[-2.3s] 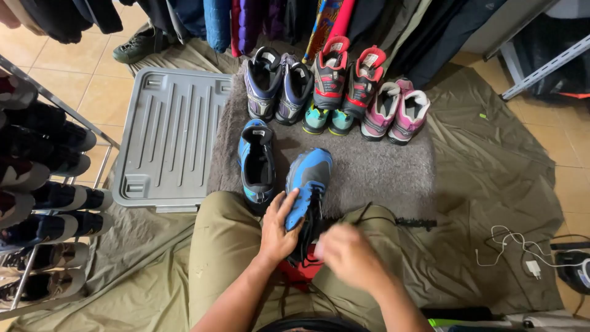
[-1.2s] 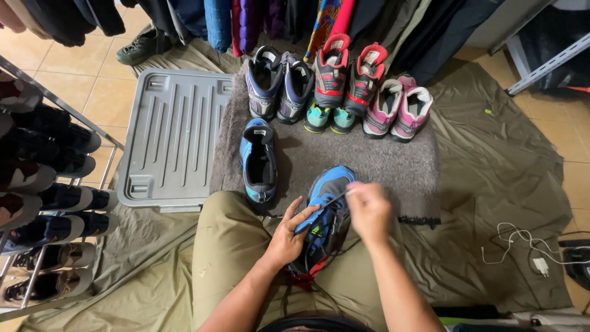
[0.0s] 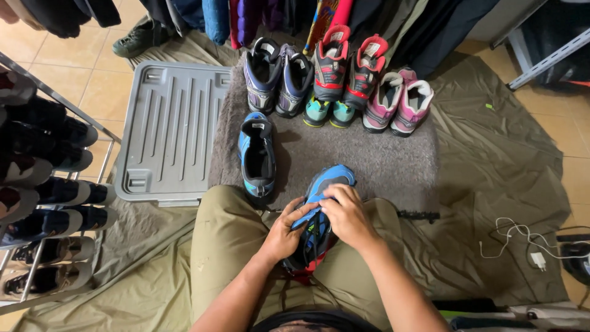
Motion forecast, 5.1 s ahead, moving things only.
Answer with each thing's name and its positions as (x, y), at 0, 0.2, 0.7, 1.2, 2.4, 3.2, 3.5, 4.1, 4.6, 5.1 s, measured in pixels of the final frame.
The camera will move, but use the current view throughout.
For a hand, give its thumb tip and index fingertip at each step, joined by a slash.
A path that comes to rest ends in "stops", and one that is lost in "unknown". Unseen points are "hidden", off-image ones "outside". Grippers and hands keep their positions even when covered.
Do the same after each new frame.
blue and gray sneaker: (317, 223) (318, 220) (312, 210) (314, 206) (299, 202) (306, 226) (292, 216) (296, 224) (304, 234) (306, 235)
black shoelace: (319, 212) (329, 206) (323, 202) (330, 197) (348, 187) (339, 177) (337, 194) (336, 267) (332, 256) (332, 255)
left hand: (308, 221)/(318, 202) (309, 223)/(318, 203) (304, 219)/(301, 189) (294, 223)/(296, 195) (277, 216)/(280, 200) (296, 218)/(297, 212) (291, 207)/(284, 206) (278, 219)/(299, 218) (289, 221)/(302, 221) (295, 220)/(305, 222)
right hand: (321, 205)/(319, 204) (339, 187)/(339, 195) (320, 213)/(326, 207) (340, 206)/(341, 199) (440, 179)/(438, 177) (319, 213)/(321, 197) (317, 222)/(318, 216) (333, 222)/(331, 208) (326, 214)/(327, 214) (329, 207)/(326, 202)

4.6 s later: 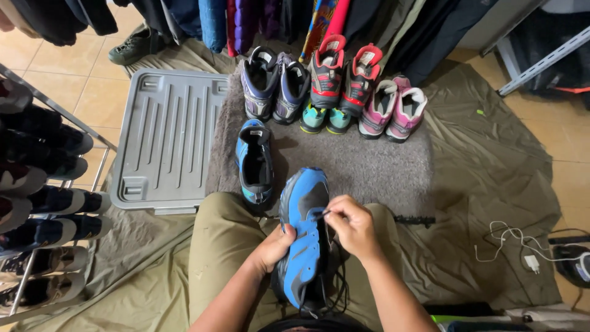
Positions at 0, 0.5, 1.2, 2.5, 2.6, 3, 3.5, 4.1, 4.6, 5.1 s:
black shoelace: (334, 258) (334, 257) (336, 246) (339, 263) (339, 262) (345, 189) (322, 196) (339, 194) (341, 195) (357, 202)
left hand: (291, 224)/(303, 225) (296, 224)/(306, 225) (308, 218)/(310, 229) (306, 212)/(306, 229) (307, 210)/(305, 229) (298, 208)/(302, 226) (295, 207)/(304, 226) (282, 209)/(305, 224) (291, 215)/(303, 230) (293, 219)/(303, 233)
right hand: (328, 216)/(329, 217) (331, 210)/(328, 205) (342, 200)/(338, 206) (318, 218)/(321, 222) (322, 210)/(324, 218) (385, 169)/(400, 166) (334, 184)/(331, 194) (311, 223)/(310, 214) (329, 211)/(328, 209) (385, 178)/(395, 181)

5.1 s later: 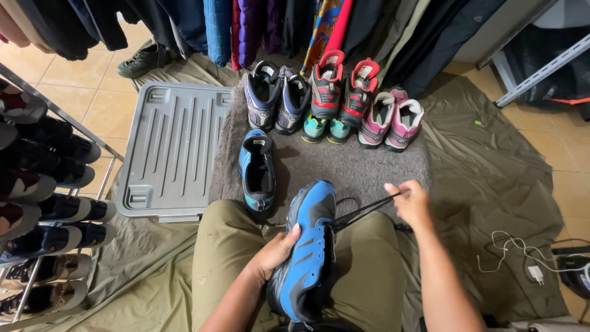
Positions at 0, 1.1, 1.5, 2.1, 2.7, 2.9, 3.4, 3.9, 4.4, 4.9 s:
blue and gray sneaker: (306, 249) (297, 233) (300, 238) (305, 254) (302, 255) (303, 256) (298, 252) (299, 252) (299, 254) (296, 247)
black shoelace: (361, 210) (343, 206) (326, 218) (359, 200) (328, 223) (337, 210) (321, 219) (332, 211) (347, 207) (342, 200)
left hand: (298, 226)/(308, 240) (290, 211)/(291, 225) (279, 215)/(305, 223) (291, 224)/(309, 241) (287, 223)/(309, 234) (289, 225)/(308, 239) (285, 221)/(307, 232) (289, 217)/(304, 233) (287, 219)/(299, 234) (281, 209)/(303, 227)
right hand: (389, 187)/(399, 191) (327, 224)/(320, 217) (330, 227)/(331, 215) (394, 181)/(397, 180) (320, 224)/(318, 218) (354, 201)/(356, 196) (317, 223)/(313, 216) (343, 196)/(339, 187) (366, 186)/(363, 184) (324, 218)/(326, 218)

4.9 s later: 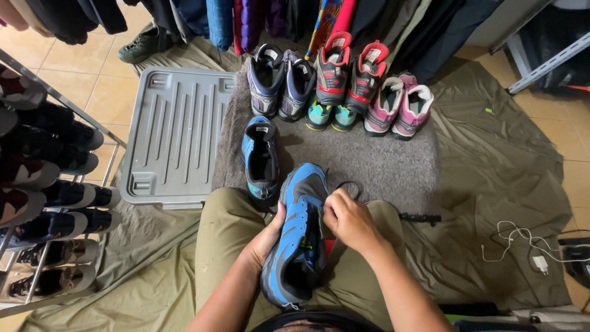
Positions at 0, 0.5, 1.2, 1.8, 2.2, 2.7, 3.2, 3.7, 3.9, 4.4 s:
blue and gray sneaker: (298, 236) (297, 234) (300, 238) (296, 225) (306, 226) (314, 178) (308, 166) stops
black shoelace: (345, 189) (351, 192) (377, 189) (354, 203) (360, 202) (343, 198) (348, 206) (318, 226) (328, 231) (319, 229)
left hand: (283, 198)/(305, 216) (279, 198)/(304, 216) (281, 200)/(304, 217) (277, 189)/(297, 208) (288, 184)/(309, 205) (292, 191)/(289, 193) (318, 223)/(315, 191) (298, 220)/(308, 230) (293, 215)/(305, 207) (316, 224)/(334, 208)
right hand: (325, 207)/(328, 207) (378, 188)/(378, 179) (431, 170)/(431, 171) (318, 233)/(322, 235) (349, 198)/(347, 197) (326, 180)/(331, 173) (325, 220)/(313, 215) (334, 229)/(324, 221) (343, 227)/(322, 225) (330, 238)/(327, 234)

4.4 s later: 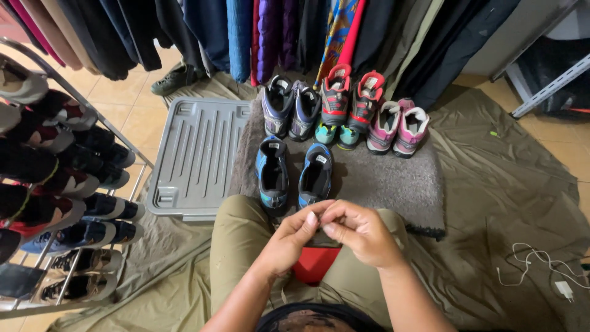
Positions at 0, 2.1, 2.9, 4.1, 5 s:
black shoelace: (320, 221) hidden (299, 244) (323, 218) (311, 219)
left hand: (316, 215)/(334, 204) (313, 238)/(314, 235) (273, 251)/(270, 252) (302, 216)/(305, 217) (290, 224)/(300, 216)
right hand: (329, 229)/(326, 225) (336, 224)/(328, 212) (328, 242)/(323, 235) (346, 219)/(342, 213) (323, 223)/(312, 219)

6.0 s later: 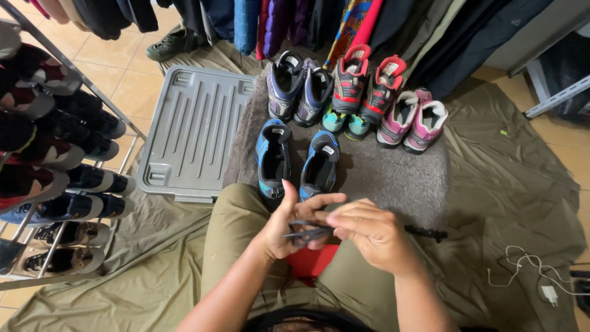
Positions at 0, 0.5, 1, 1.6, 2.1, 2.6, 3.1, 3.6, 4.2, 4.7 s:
black shoelace: (310, 229) (318, 226) (336, 215) (315, 205) (305, 206) (304, 210) (316, 203) (316, 217) (316, 211) (321, 207)
left hand: (280, 179)/(342, 194) (303, 210)/(313, 207) (331, 214)/(334, 229) (298, 190)/(325, 196) (285, 194)/(321, 201) (286, 200)/(322, 204) (302, 195)/(313, 203) (305, 216)/(307, 214) (304, 217)/(302, 216) (307, 220)/(304, 218)
right hand: (334, 230)/(325, 221) (346, 222)/(335, 222) (344, 215)/(335, 213) (324, 212)/(324, 204) (310, 226)/(309, 209) (309, 223)/(309, 213) (318, 216)/(319, 204) (322, 222)/(314, 218) (328, 212)/(323, 202) (336, 211)/(328, 191)

